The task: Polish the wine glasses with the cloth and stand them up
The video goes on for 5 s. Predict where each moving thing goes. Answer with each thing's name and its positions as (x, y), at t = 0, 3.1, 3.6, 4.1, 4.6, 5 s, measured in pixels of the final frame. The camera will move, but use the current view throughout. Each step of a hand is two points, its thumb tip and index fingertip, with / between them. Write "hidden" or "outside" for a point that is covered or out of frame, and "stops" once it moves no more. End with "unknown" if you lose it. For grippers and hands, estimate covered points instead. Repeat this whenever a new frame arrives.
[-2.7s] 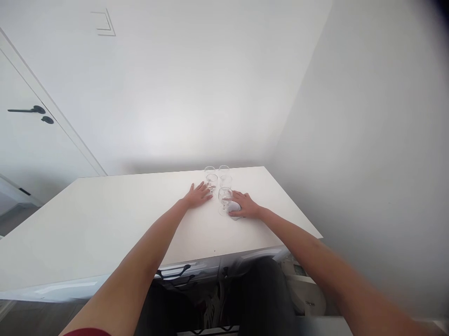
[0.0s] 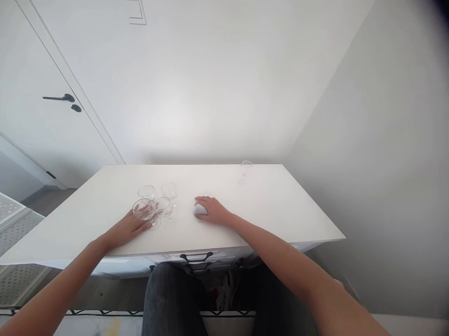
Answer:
light grey cloth: (200, 210) (206, 229) (207, 231) (205, 232) (226, 197) (226, 202)
clear wine glass: (245, 171) (245, 171) (245, 171) (245, 171) (245, 171) (185, 198)
right hand: (196, 215)/(194, 205) (201, 238)/(195, 225) (202, 239)/(195, 228) (201, 241)/(195, 231) (231, 193)/(226, 190) (226, 199)/(228, 196)

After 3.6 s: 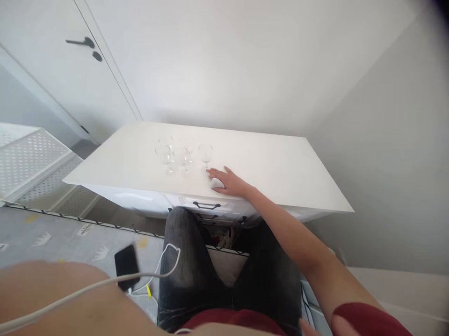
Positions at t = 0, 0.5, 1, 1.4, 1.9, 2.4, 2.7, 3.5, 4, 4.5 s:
light grey cloth: (217, 184) (215, 184) (239, 157) (238, 162) (240, 158) (247, 147) (240, 142) (238, 141) (242, 143) (243, 143)
clear wine glass: (206, 156) (206, 156) (206, 156) (202, 153) (218, 151) (231, 141) (229, 138) (234, 136) (239, 136) (240, 138)
right hand: (213, 189)/(207, 181) (212, 190)/(207, 182) (244, 153)/(240, 152) (238, 158)/(241, 157) (249, 151)/(243, 156) (252, 145)/(254, 151) (241, 142)/(244, 146) (242, 147)/(241, 133) (247, 143)/(245, 133) (246, 145)/(245, 135)

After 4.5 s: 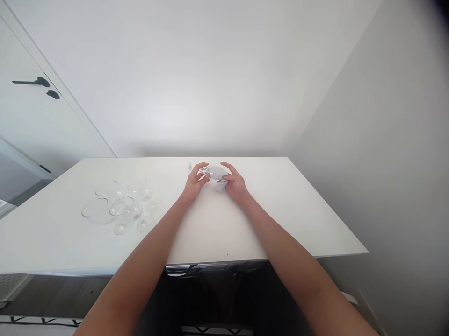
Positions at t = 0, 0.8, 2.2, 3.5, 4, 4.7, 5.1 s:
light grey cloth: (218, 175) (220, 176) (224, 175) (223, 174) (218, 168) (230, 178) (219, 171)
clear wine glass: (212, 172) (212, 172) (217, 172) (219, 171) (212, 174) (223, 175) (217, 174)
left hand: (210, 174)/(209, 165) (210, 175)/(204, 167) (211, 174)/(209, 167) (215, 177)/(213, 186) (214, 177)/(210, 183) (219, 182)/(216, 190) (219, 179)/(213, 187)
right hand: (222, 179)/(220, 165) (227, 177)/(225, 164) (224, 171)/(230, 166) (231, 167)/(223, 165) (212, 178)/(205, 171) (235, 161)/(222, 164) (217, 173)/(213, 164)

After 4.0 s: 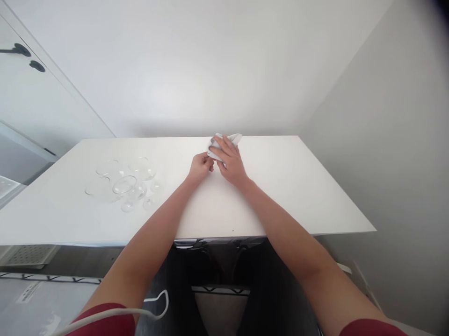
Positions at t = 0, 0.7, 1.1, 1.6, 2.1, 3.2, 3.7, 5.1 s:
light grey cloth: (223, 146) (236, 156) (225, 149) (242, 158) (237, 155) (229, 152) (222, 160) (217, 176)
clear wine glass: (217, 152) (229, 152) (222, 152) (234, 156) (217, 141) (213, 140) (216, 146) (209, 149)
left hand: (219, 155)/(215, 162) (225, 160)/(221, 169) (225, 157)/(218, 166) (228, 163)/(220, 174) (219, 151)/(220, 159) (219, 151)/(218, 153) (223, 159)/(216, 161) (207, 146)/(214, 143)
right hand: (217, 156)/(210, 148) (243, 137)/(228, 141) (222, 150)/(218, 142) (243, 141)/(236, 145) (245, 142)/(247, 148) (226, 152)/(224, 154) (217, 154)/(216, 155) (210, 161)/(214, 165)

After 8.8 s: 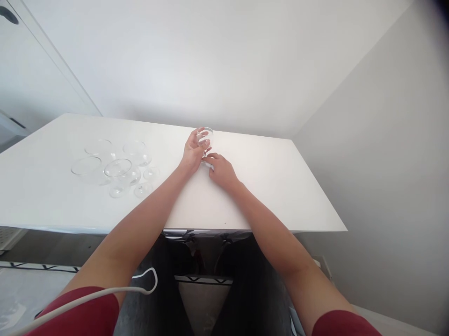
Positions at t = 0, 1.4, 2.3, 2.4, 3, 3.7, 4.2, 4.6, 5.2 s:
light grey cloth: (209, 164) (209, 169) (143, 185) (136, 185) (199, 158) (209, 155) (209, 146) (200, 149) (197, 152)
clear wine glass: (205, 141) (215, 141) (224, 135) stops
clear wine glass: (122, 173) (122, 173) (122, 173) (120, 172) (205, 141) (183, 140) (185, 142) (196, 145) (193, 147)
left hand: (211, 142)/(205, 130) (215, 149)/(211, 131) (196, 151)/(194, 143) (196, 151)/(195, 143) (202, 137)/(211, 135) (167, 130)/(184, 134) (171, 129)/(182, 137) (191, 130)/(198, 139) (184, 130)/(191, 139)
right hand: (213, 169)/(201, 160) (213, 175)/(209, 163) (168, 174)/(161, 157) (168, 172)/(162, 157) (210, 148)/(202, 144) (218, 142)/(212, 139) (207, 152)/(211, 152) (197, 162)/(207, 131) (196, 160)/(200, 134)

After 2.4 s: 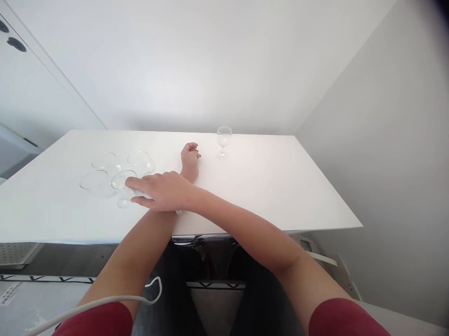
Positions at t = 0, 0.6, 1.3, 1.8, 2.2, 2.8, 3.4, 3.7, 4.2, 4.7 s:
light grey cloth: (142, 193) (202, 162) (212, 158) (211, 149) (202, 153) (200, 156) (209, 151) (218, 147) (231, 140) (220, 143)
clear wine glass: (126, 182) (206, 145) (185, 145) (187, 147) (198, 150) (195, 152) (198, 146) (209, 146) (222, 150) (213, 142)
left hand: (199, 155)/(197, 147) (204, 141)/(212, 138) (168, 137)/(186, 139) (172, 136)/(184, 142) (192, 136)/(200, 144) (185, 136)/(193, 143) (187, 134)/(196, 141) (202, 135)/(207, 138) (219, 162)/(230, 162) (209, 144)/(215, 159)
right hand: (173, 178)/(166, 164) (212, 152)/(204, 147) (220, 145)/(213, 142) (209, 155)/(214, 155) (201, 166)/(208, 135) (199, 165)/(201, 138) (204, 158)/(208, 136) (213, 148)/(215, 137) (242, 135)/(242, 138) (232, 139)/(222, 139)

